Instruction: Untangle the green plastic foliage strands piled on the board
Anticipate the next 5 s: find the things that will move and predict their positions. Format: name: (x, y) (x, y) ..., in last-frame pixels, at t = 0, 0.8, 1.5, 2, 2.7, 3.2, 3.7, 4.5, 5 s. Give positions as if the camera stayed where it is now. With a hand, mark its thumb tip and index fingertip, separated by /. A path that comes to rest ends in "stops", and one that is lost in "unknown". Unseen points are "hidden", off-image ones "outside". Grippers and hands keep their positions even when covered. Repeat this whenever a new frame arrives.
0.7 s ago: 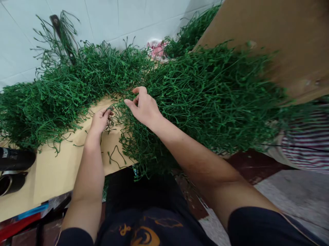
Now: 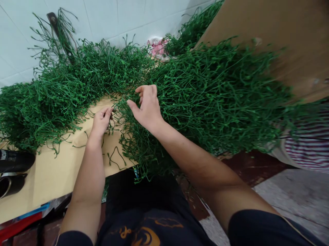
small tangled bunch of green plastic strands: (112, 118) (111, 121) (108, 121) (108, 123) (107, 122) (113, 119) (109, 120) (107, 120) (113, 115)
left hand: (113, 106)/(113, 116) (113, 104)/(111, 115) (106, 104)/(105, 113) (105, 103)/(108, 111) (100, 103)/(103, 109) (111, 105)/(111, 111) (107, 104)/(107, 111) (106, 104)/(107, 109) (114, 106)/(112, 112)
right hand: (127, 104)/(131, 97) (117, 112)/(114, 111) (111, 115)/(112, 115) (112, 124)/(113, 128) (137, 112)/(137, 116) (118, 112)/(118, 113) (128, 111)/(132, 112) (111, 133)/(108, 135) (115, 108)/(117, 111)

